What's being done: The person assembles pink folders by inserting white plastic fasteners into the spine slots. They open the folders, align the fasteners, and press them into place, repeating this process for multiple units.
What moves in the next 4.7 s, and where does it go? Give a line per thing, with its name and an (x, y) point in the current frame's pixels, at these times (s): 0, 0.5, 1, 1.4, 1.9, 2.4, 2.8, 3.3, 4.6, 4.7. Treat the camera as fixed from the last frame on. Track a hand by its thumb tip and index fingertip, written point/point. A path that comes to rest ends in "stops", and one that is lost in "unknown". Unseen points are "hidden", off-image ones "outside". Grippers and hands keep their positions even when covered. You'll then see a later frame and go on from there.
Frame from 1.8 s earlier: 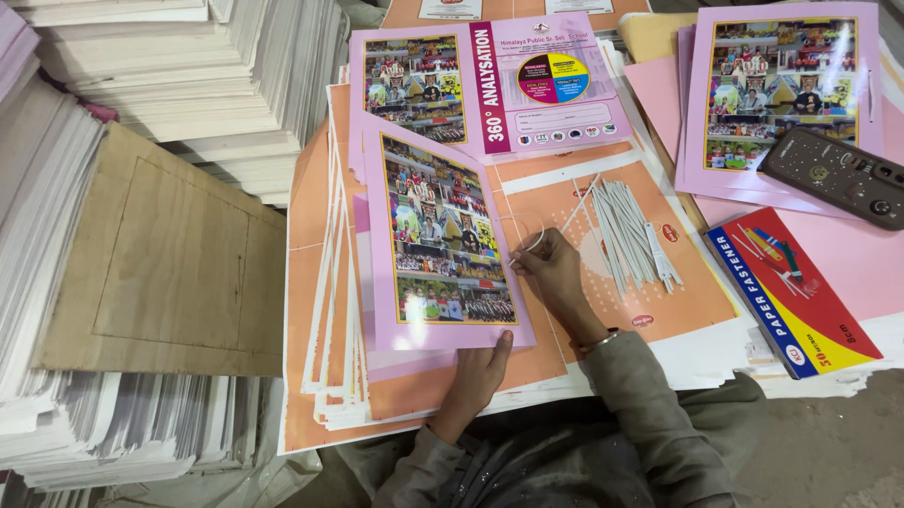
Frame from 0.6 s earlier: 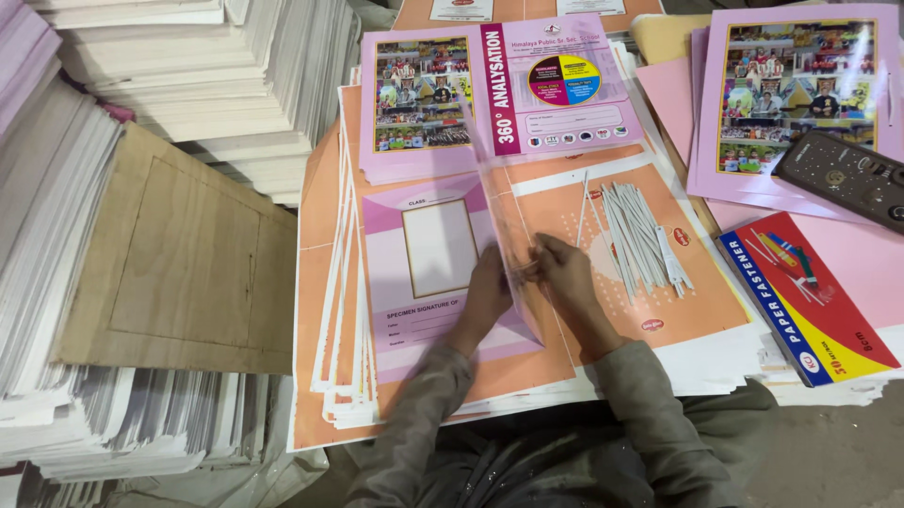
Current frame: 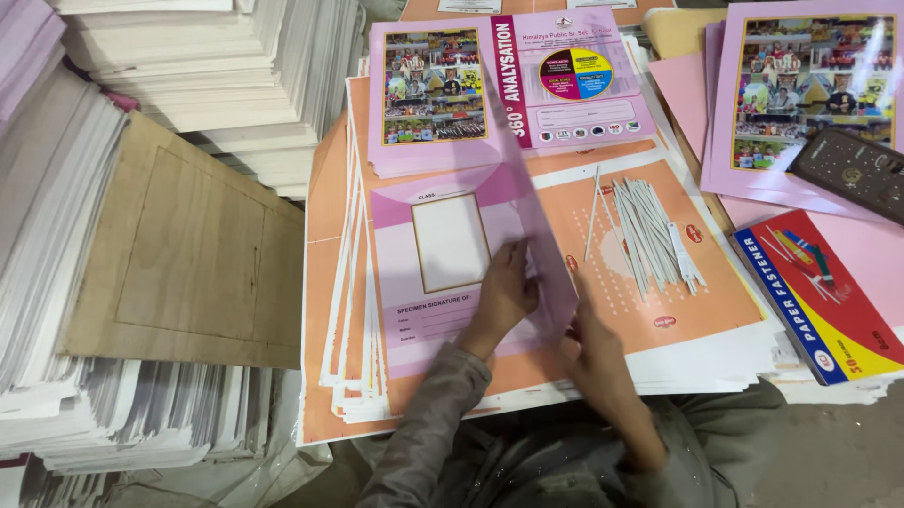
left hand: (528, 285)/(524, 242) (527, 288)/(489, 244) (523, 296)/(519, 265) (523, 293)/(520, 265) (527, 292)/(521, 261) (528, 283)/(518, 257) (531, 273)/(514, 258) (530, 269)/(512, 259) (523, 224)/(517, 221) (523, 223)/(518, 221)
right hand: (568, 347)/(586, 290) (580, 360)/(576, 382) (512, 222)/(521, 217) (513, 213)/(521, 211) (515, 205)/(519, 204) (519, 215)/(518, 212) (516, 218)/(518, 211) (514, 223)/(516, 214) (554, 223)/(550, 223) (543, 224)/(532, 223)

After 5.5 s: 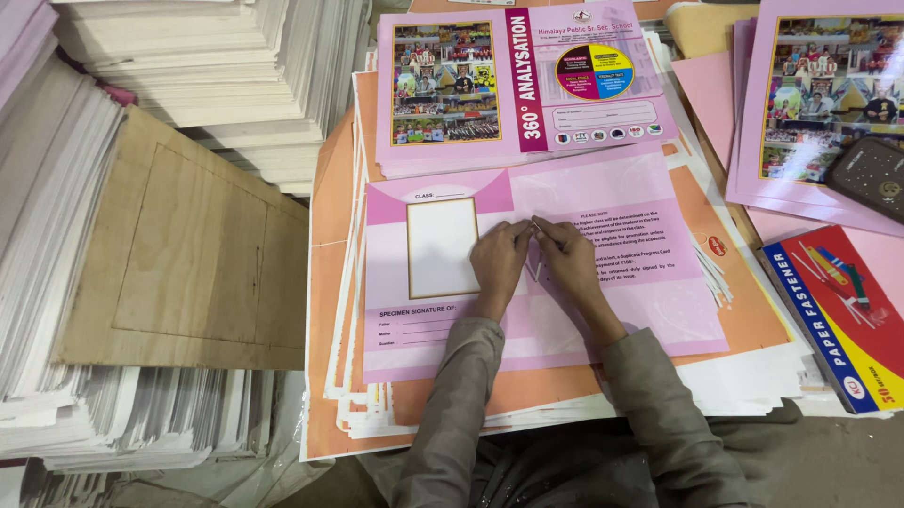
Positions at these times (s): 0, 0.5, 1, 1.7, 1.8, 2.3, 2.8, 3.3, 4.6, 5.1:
white plastic fastener locking bar: (534, 226) (533, 234) (537, 249) (533, 250) (533, 249) (532, 249) (531, 255) (529, 258) (528, 249) (526, 249)
left hand: (528, 229)/(528, 225) (527, 234)/(526, 221) (525, 244)/(524, 213) (521, 237)/(531, 220) (521, 237)/(532, 218) (523, 241)/(530, 217) (512, 238)/(509, 203) (518, 264)/(505, 219) (523, 268)/(514, 228) (527, 277)/(517, 228)
right hand: (541, 237)/(536, 218) (538, 240)/(539, 225) (544, 252)/(541, 234) (532, 244)/(532, 233) (532, 245)/(532, 233) (532, 243)/(533, 234) (540, 260)/(535, 247) (544, 262)/(540, 250) (529, 269)/(541, 271) (529, 267)/(543, 268)

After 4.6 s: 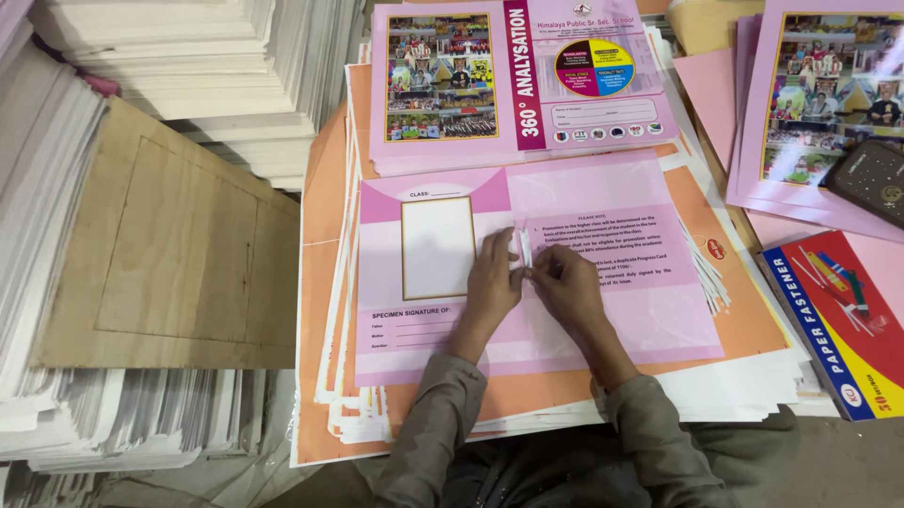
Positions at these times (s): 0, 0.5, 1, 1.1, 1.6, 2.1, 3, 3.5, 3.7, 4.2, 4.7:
left hand: (520, 270)/(511, 229) (525, 279)/(514, 229) (515, 281)/(516, 233) (515, 277)/(514, 229) (523, 283)/(516, 232) stops
right hand: (526, 272)/(539, 274) (526, 269)/(541, 271) (532, 279)/(538, 277) (532, 276)/(539, 276) (526, 268)/(535, 249) (528, 269)/(533, 249) (534, 272)/(537, 263) (530, 231)/(520, 221) (535, 236)/(522, 231) (536, 246)/(518, 233) (530, 235)/(520, 225)

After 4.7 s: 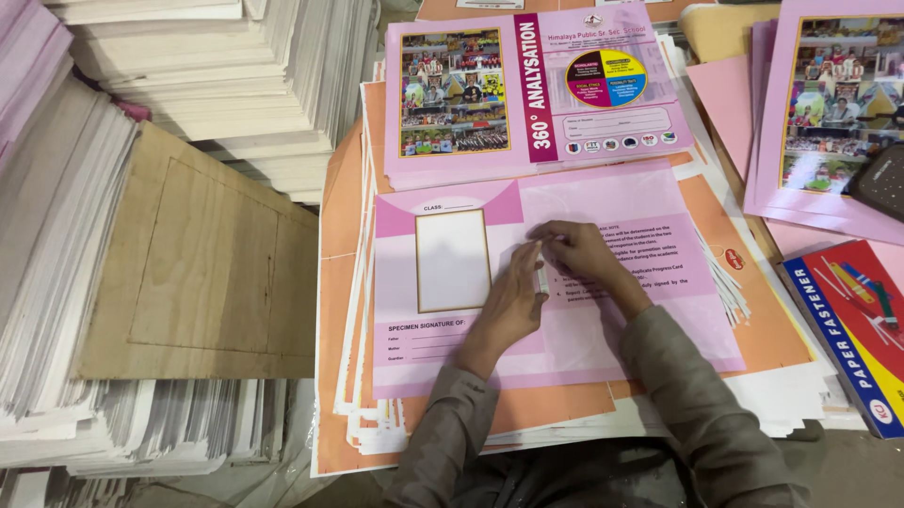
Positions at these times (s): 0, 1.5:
right hand: (547, 244)/(536, 234) (559, 287)/(556, 279)

